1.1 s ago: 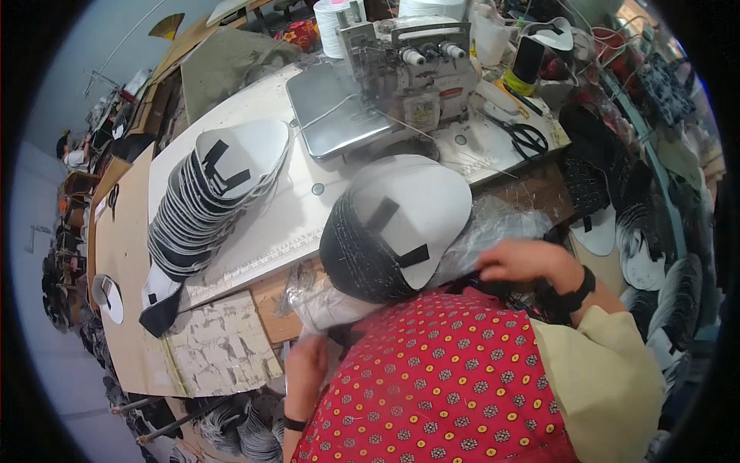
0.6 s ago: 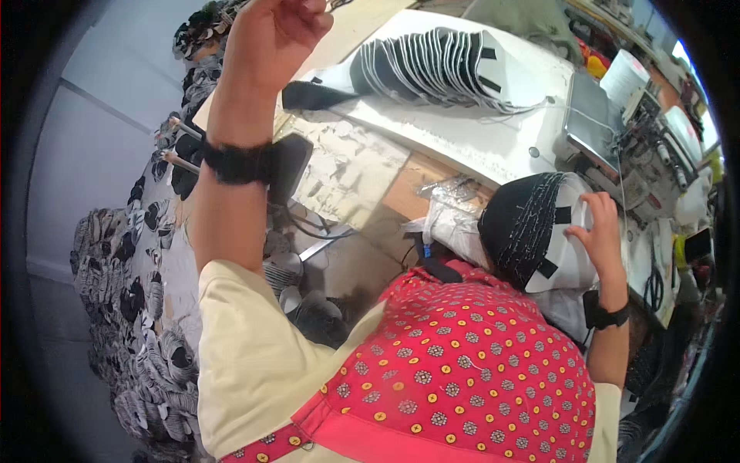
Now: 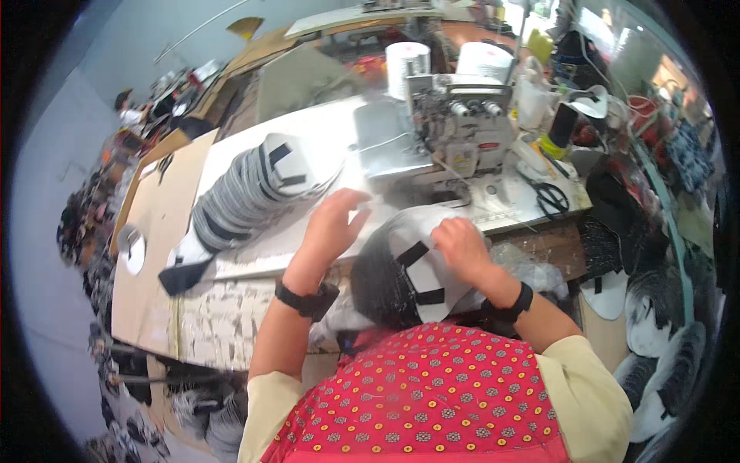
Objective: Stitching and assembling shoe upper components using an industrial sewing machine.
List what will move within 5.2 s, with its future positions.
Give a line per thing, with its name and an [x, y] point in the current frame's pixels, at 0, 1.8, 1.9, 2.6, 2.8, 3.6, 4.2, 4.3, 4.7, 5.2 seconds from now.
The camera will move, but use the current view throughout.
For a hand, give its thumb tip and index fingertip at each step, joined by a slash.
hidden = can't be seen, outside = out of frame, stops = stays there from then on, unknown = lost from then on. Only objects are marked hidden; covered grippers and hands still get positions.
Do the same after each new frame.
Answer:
black and white shoe upper: [425, 257] [373, 143] [374, 141] [410, 112] [404, 184] [372, 170] [374, 168] [370, 167] [368, 164] [374, 163]
left hand: [364, 210]/[363, 200] [372, 184]/[388, 179] [372, 181]/[386, 179] [379, 160]/[371, 124] [379, 160]/[381, 145] [339, 165]/[348, 178] [382, 186]/[412, 201] [378, 185]/[405, 201] [372, 183]/[397, 196] [366, 183]/[393, 195]
right hand: [437, 253]/[440, 240] [423, 179]/[420, 172] [423, 180]/[420, 172] [415, 173]/[412, 169] [424, 191]/[422, 179] [425, 175]/[423, 164] [436, 176]/[426, 167] [433, 178]/[424, 170] [424, 187]/[417, 178] [437, 180]/[437, 173]

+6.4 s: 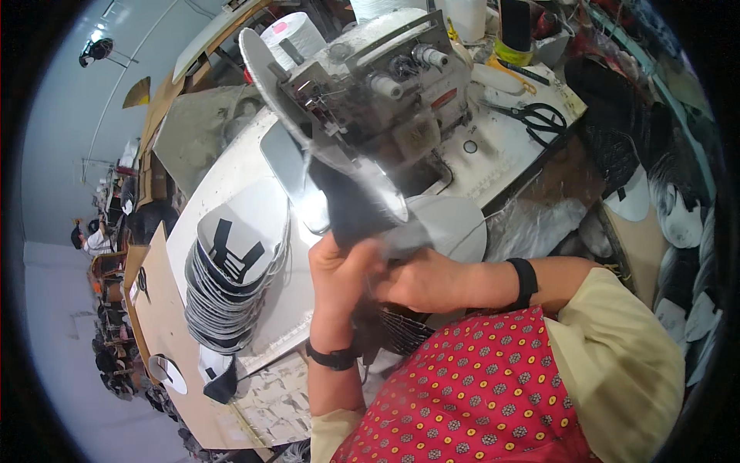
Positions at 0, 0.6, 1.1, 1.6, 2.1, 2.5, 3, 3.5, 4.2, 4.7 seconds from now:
black and white shoe upper: [338, 174] [328, 160] [311, 129] [313, 120] [212, 164] [198, 225] [180, 237] [225, 220] [245, 240] [213, 272]
black and white shoe upper: [442, 237] [442, 237] [442, 237] [442, 237] [442, 237] [442, 237] [442, 237] [442, 237] [420, 259] [384, 243]
black scissors: [533, 117] [533, 117] [533, 117] [533, 117] [526, 119] [509, 219] [438, 249] [519, 127] [521, 132] [521, 132]
left hand: [374, 237]/[373, 236] [346, 223]/[343, 215] [344, 222]/[343, 220] [322, 207]/[321, 200] [252, 206]/[239, 202] [258, 243]/[246, 231] [255, 257]/[248, 243] [284, 239]/[267, 218] [269, 270]/[267, 245] [336, 258]/[335, 242]
right hand: [393, 299]/[392, 293] [392, 280]/[389, 275] [384, 265]/[381, 259] [382, 235]/[379, 232] [540, 135]/[532, 108] [505, 212]/[479, 196] [427, 237]/[418, 245] [532, 139]/[523, 114] [420, 237]/[417, 218] [428, 179]/[404, 154]

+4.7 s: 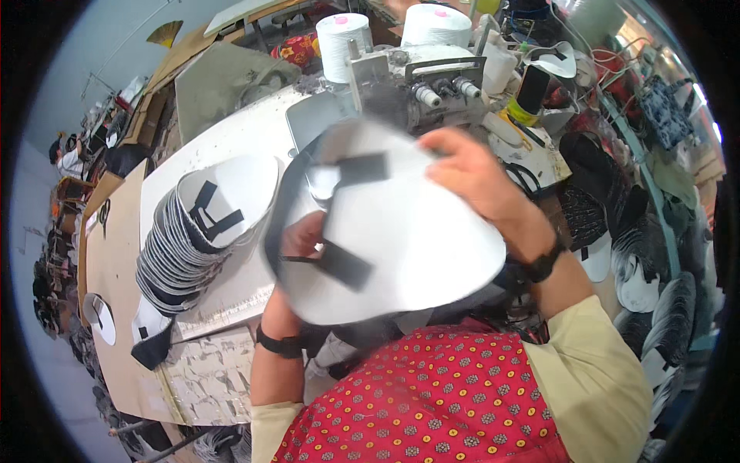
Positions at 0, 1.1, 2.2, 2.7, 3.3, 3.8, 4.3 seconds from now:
black and white shoe upper: [382, 226] [334, 164] [344, 179] [328, 149] [317, 128] [235, 163] [235, 171]
black and white shoe upper: hidden [399, 262] [399, 262] [399, 262] [394, 262] [453, 255] [335, 186]
left hand: [329, 231]/[331, 218] [337, 215]/[351, 212] [275, 163]/[296, 172] [257, 155]/[265, 155] [310, 160]/[277, 146] [235, 202]/[244, 189] [273, 180]/[292, 171]
right hand: [438, 179]/[422, 155] [387, 178]/[388, 165] [408, 224]/[398, 212] [385, 185]/[381, 170] [395, 240]/[397, 219] [485, 231]/[488, 218] [385, 155]/[376, 153]

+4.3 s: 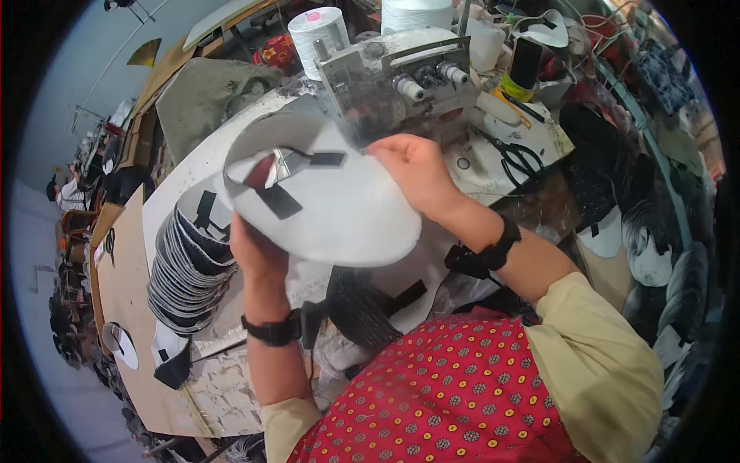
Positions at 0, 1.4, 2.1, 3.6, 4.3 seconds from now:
black and white shoe upper: [324, 197] [327, 116] [313, 152] [223, 206] [220, 212]
black and white shoe upper: [399, 284] [399, 284] [399, 284] [374, 248] [306, 149]
left hand: [263, 196]/[281, 183] [312, 192]/[286, 142] [238, 166]/[262, 156] [232, 250]/[233, 241] [248, 152]/[254, 154]
right hand: [375, 155]/[366, 153] [369, 190]/[365, 177] [382, 200]/[378, 189] [423, 172]/[404, 154] [366, 200]/[361, 182]

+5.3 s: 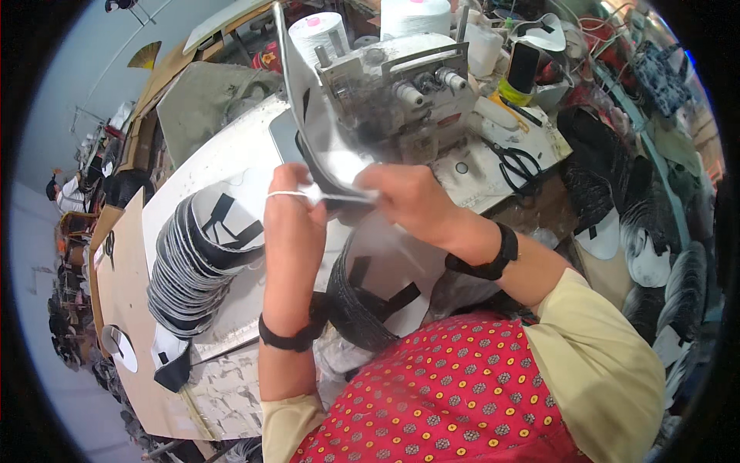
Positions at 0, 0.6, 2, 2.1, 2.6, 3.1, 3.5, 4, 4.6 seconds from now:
black and white shoe upper: [321, 145] [313, 170] [225, 202] [230, 195] [220, 206] stops
black and white shoe upper: [391, 269] [391, 269] [381, 268] [381, 281] [336, 207] [302, 157] [314, 180] [320, 127] [316, 175]
left hand: [316, 204]/[301, 177] [239, 172]/[265, 159] [267, 244]/[282, 218] [240, 244]/[253, 222] [272, 224]/[282, 217] [247, 164]/[253, 170] [332, 231]/[343, 224] [299, 187]/[276, 151] [250, 183]/[273, 172]
right hand: [367, 197]/[360, 185] [392, 213]/[384, 205] [389, 250]/[376, 227] [424, 247]/[416, 235] [386, 172]/[371, 166] [363, 209]/[362, 187] [373, 191]/[372, 178] [366, 190]/[360, 178] [396, 224]/[385, 218]

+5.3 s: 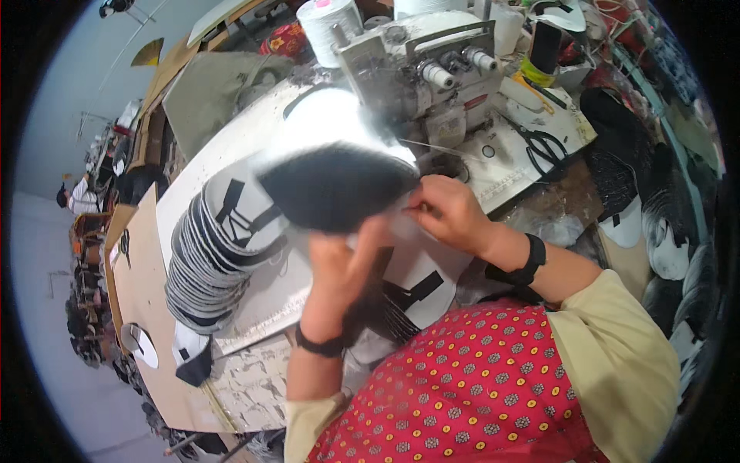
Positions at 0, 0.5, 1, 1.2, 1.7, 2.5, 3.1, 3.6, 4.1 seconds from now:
black and white shoe upper: [333, 168] [262, 141] [240, 195] [240, 195] [240, 195] [240, 195] [240, 195] [240, 195] hidden
black and white shoe upper: [416, 269] [413, 262] [365, 179] [340, 164] [338, 175] [396, 150] [323, 141] [330, 158] [262, 140]
left hand: [369, 216]/[360, 209] [263, 188]/[276, 164] [294, 201]/[301, 194] [266, 158]/[283, 137] [328, 227]/[339, 222] [356, 189]/[346, 146] [258, 155]/[271, 149] [356, 207]/[342, 190] [269, 193]/[279, 167]
right hand: [414, 211]/[410, 190] [444, 242]/[445, 235] [406, 155]/[393, 153] [401, 158]/[397, 151] [408, 173]/[405, 159] [411, 189]/[401, 172] [408, 191]/[402, 180] [407, 220]/[407, 200] [397, 255]/[383, 230]

